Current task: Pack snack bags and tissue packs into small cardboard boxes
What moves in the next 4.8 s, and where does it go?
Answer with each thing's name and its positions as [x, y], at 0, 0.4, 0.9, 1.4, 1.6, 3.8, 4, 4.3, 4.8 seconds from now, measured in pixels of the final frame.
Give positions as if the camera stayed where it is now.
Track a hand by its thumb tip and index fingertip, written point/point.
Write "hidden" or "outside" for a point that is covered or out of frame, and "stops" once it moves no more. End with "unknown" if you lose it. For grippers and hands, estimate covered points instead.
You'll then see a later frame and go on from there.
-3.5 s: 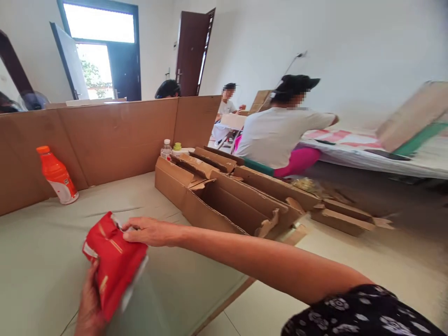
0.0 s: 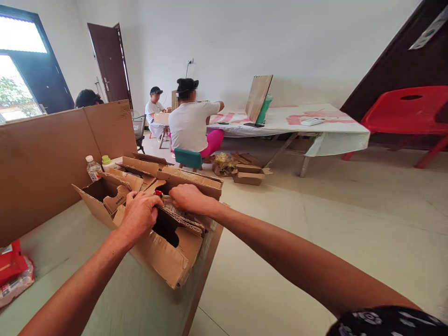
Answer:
small open cardboard box: [162, 241] [161, 244] [156, 254] stops
clear and red rice cracker bag: [161, 196] [175, 164] [44, 264] outside outside [29, 281] stops
bunch of red and silver snack bags: hidden hidden hidden hidden hidden [123, 180] [123, 180] [124, 178] [78, 220]
left hand: [153, 211]/[165, 212] [157, 208]/[152, 189] [21, 281]/[49, 266] unknown
right hand: [176, 205]/[174, 202] [185, 151]/[186, 162] [106, 196]/[109, 201] [140, 180]/[140, 184] [134, 184]/[135, 184] [128, 192]/[129, 187] [128, 190]/[130, 184] [130, 172]/[132, 172] unknown

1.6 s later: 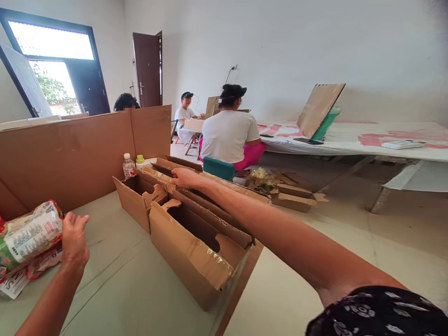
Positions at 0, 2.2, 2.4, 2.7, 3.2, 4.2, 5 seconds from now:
clear and red rice cracker bag: [29, 238] [84, 248] stops
bunch of red and silver snack bags: hidden [154, 176] [154, 176] [159, 174] [118, 202] outside outside
small cardboard box with long flap: [238, 191] [238, 191] [238, 191] [238, 191] [238, 191] [238, 191] [230, 186]
left hand: [88, 213]/[81, 211] [163, 193]/[161, 192] [163, 194]/[161, 192] [166, 197]/[164, 191] [122, 263]/[125, 247] outside/[18, 323] unknown
right hand: [169, 181]/[169, 180] [158, 188]/[160, 183] [159, 186]/[161, 181] [165, 169]/[166, 169] unknown

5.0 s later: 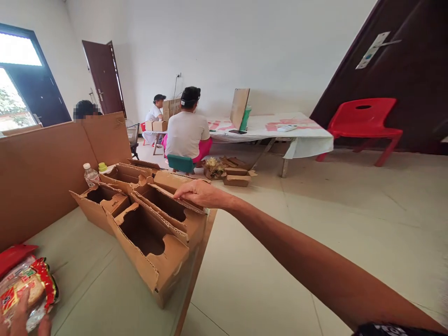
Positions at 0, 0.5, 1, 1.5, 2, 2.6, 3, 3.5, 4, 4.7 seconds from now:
purple tissue pack: hidden hidden [195, 177] [195, 177] [195, 177] [195, 182] [195, 159] [121, 205] [34, 246] [38, 241]
purple tissue pack: hidden hidden hidden hidden [177, 179] [177, 179] [177, 179] hidden hidden [147, 184]
small cardboard box with long flap: [178, 185] [178, 183] [190, 187] [188, 186] [192, 186] stops
right hand: [182, 196]/[173, 201] [186, 186]/[182, 178] [194, 185]/[184, 190] [183, 190]/[185, 184] [187, 175]/[186, 172] [187, 187]/[190, 181] [198, 150]/[199, 142] unknown

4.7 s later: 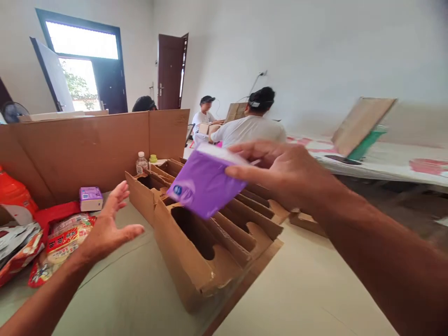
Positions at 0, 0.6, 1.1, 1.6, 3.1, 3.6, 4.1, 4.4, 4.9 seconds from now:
purple tissue pack: [209, 179] [50, 207] stops
right hand: [223, 171]/[222, 160] [207, 171]/[202, 171] [174, 181]/[174, 180] [189, 162]/[189, 160] [189, 170]/[190, 166] [188, 172]/[190, 168] [188, 174]/[190, 170] [190, 171]/[193, 167] [194, 162]/[198, 159]

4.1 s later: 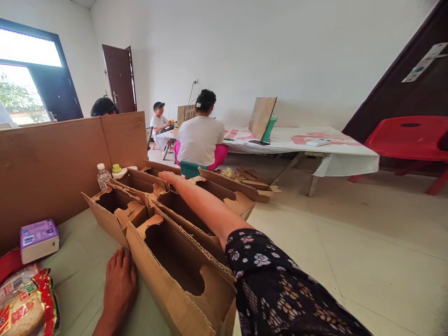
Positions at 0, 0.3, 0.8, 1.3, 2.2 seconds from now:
beige and orange snack bag: hidden hidden [149, 168] [152, 147] outside
right hand: [154, 183]/[156, 179] [156, 180]/[158, 175] [157, 171]/[160, 167] [166, 135]/[165, 140] outside

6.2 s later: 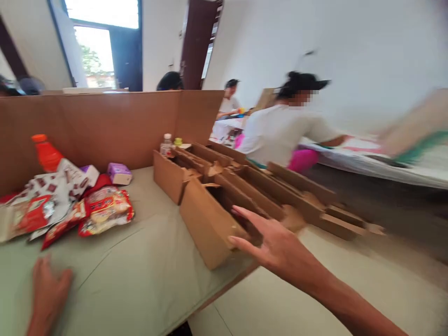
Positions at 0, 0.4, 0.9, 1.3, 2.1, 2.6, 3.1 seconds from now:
small open cardboard box: [217, 219] [215, 233] [128, 292] [95, 276] [95, 265] [115, 264] [105, 262]
clear and red rice cracker bag: [106, 211] [106, 211] [106, 211] [106, 211] [106, 211] [152, 232] hidden
left hand: [66, 260]/[53, 252] [66, 334]/[64, 306] outside/[33, 326] outside/[28, 322] [30, 329]/[27, 322] outside/[24, 311] outside/[23, 316]
right hand: [232, 237]/[230, 212] [200, 261]/[201, 264] [163, 277]/[150, 261] [122, 281]/[115, 282] [111, 236]/[110, 242] [150, 241]/[152, 237] unknown

